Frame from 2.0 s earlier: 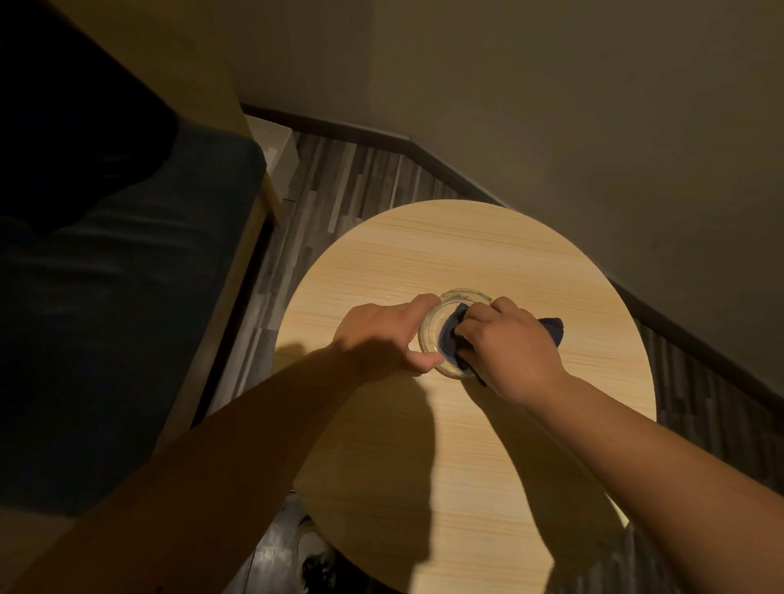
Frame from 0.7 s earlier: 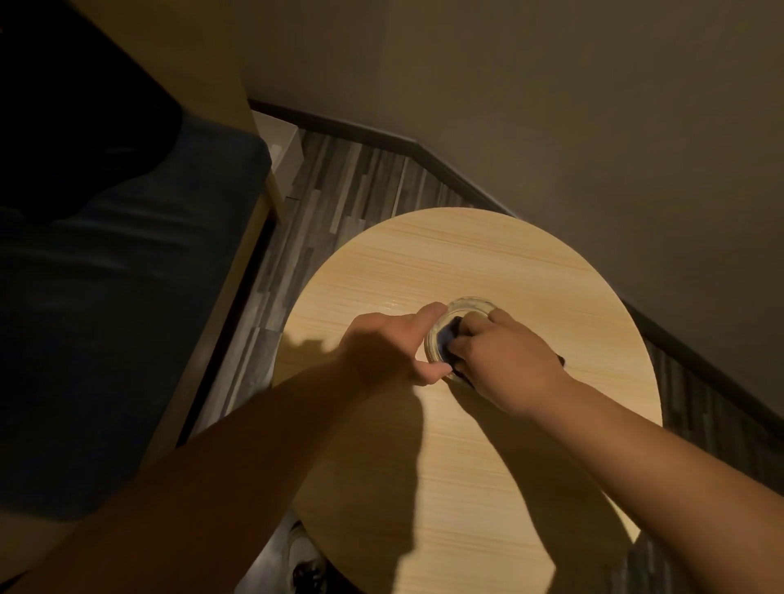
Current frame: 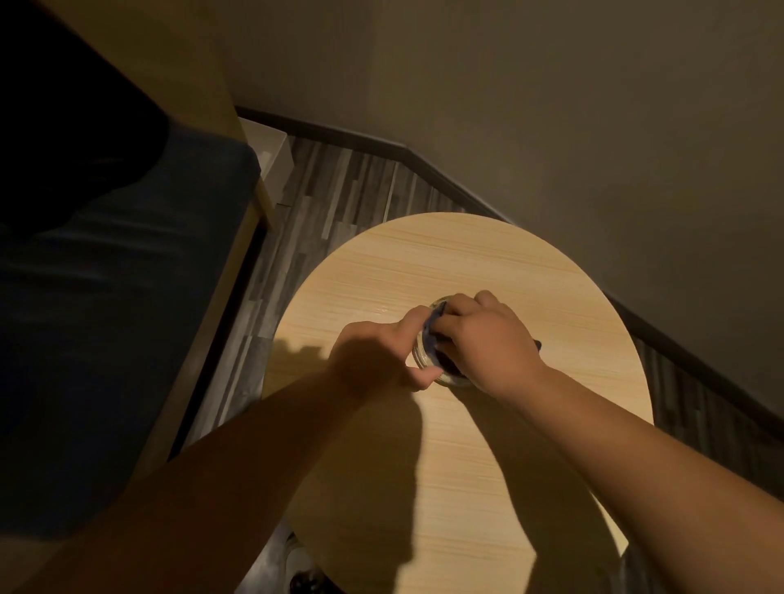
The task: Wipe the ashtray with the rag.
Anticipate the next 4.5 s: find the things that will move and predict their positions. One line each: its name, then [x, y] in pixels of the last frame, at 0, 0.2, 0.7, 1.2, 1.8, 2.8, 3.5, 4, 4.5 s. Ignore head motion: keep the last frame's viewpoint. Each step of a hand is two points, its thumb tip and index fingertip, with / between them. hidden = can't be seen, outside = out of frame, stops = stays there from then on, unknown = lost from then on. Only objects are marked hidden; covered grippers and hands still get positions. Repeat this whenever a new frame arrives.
clear glass ashtray: [456, 342] [454, 339] [456, 342] [459, 346] [461, 343] [456, 340] [456, 343] [471, 362] [480, 364]
dark blue rag: [447, 339] [465, 340] [451, 336] [452, 357] [499, 317] [507, 355] [511, 356] [513, 335] [518, 333]
left hand: [439, 352]/[426, 311] [435, 365]/[424, 313] [438, 365]/[424, 313] [442, 362]/[429, 307] [454, 375]/[423, 312] [428, 317]/[416, 295] [439, 302]/[422, 305] [454, 327]/[429, 327] [465, 320]/[446, 320]
right hand: [440, 342]/[428, 326] [472, 352]/[461, 330] [462, 345]/[456, 332] [447, 343]/[446, 348] [482, 291]/[471, 299] [493, 334]/[498, 342] [500, 342]/[503, 365] [497, 330]/[490, 325] [505, 329]/[496, 330]

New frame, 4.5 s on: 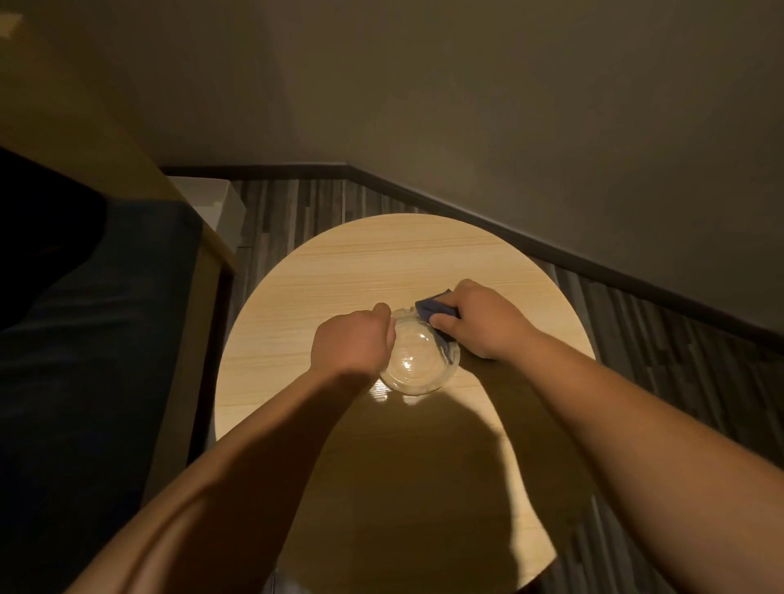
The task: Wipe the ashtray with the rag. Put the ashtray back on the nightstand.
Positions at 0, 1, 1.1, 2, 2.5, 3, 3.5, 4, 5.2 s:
clear glass ashtray: [416, 352] [427, 363] [427, 364] [424, 362] [415, 375] [412, 388] [412, 385] [295, 360] hidden
dark blue rag: [441, 314] [428, 312] [431, 313] [463, 474] [518, 380] [551, 398] [551, 398] hidden hidden
left hand: [391, 314]/[377, 318] [398, 328]/[386, 327] [396, 329]/[386, 328] [385, 344]/[383, 336] [393, 342]/[382, 338] [398, 421]/[372, 349] [402, 431]/[386, 340] [282, 495]/[215, 245] unknown
right hand: [430, 313]/[426, 316] [422, 319]/[419, 310] [426, 316]/[422, 308] [447, 432]/[452, 462] [514, 407]/[515, 373] [431, 464]/[453, 375] [408, 433]/[446, 342] [292, 500]/[364, 225] unknown

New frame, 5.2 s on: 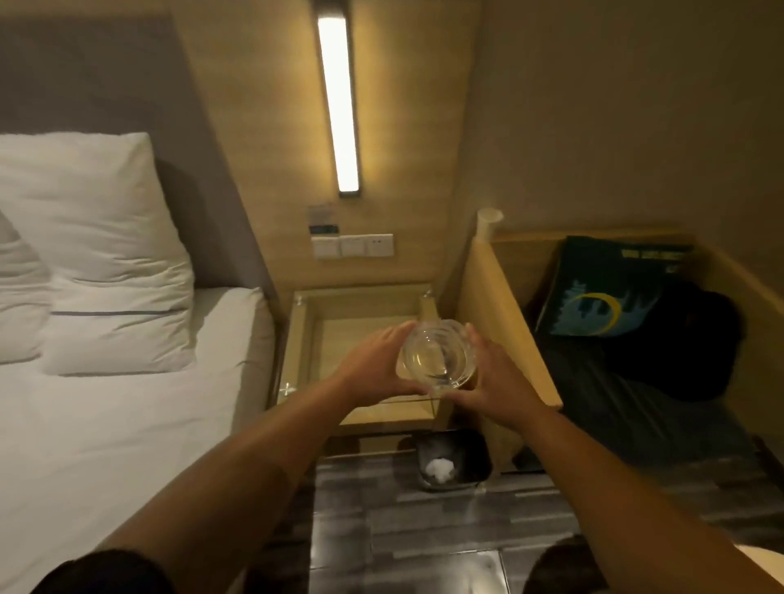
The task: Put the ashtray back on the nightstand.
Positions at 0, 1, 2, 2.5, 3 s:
clear glass ashtray: [437, 356] [294, 265] [300, 287] stops
left hand: [431, 389]/[417, 317] [296, 282]/[278, 255] [300, 299]/[290, 278] [301, 301]/[292, 282] [300, 305]/[291, 283]
right hand: [435, 395]/[466, 321] [298, 284]/[305, 241] [302, 301]/[311, 272] [304, 306]/[314, 279] [302, 302]/[313, 280]

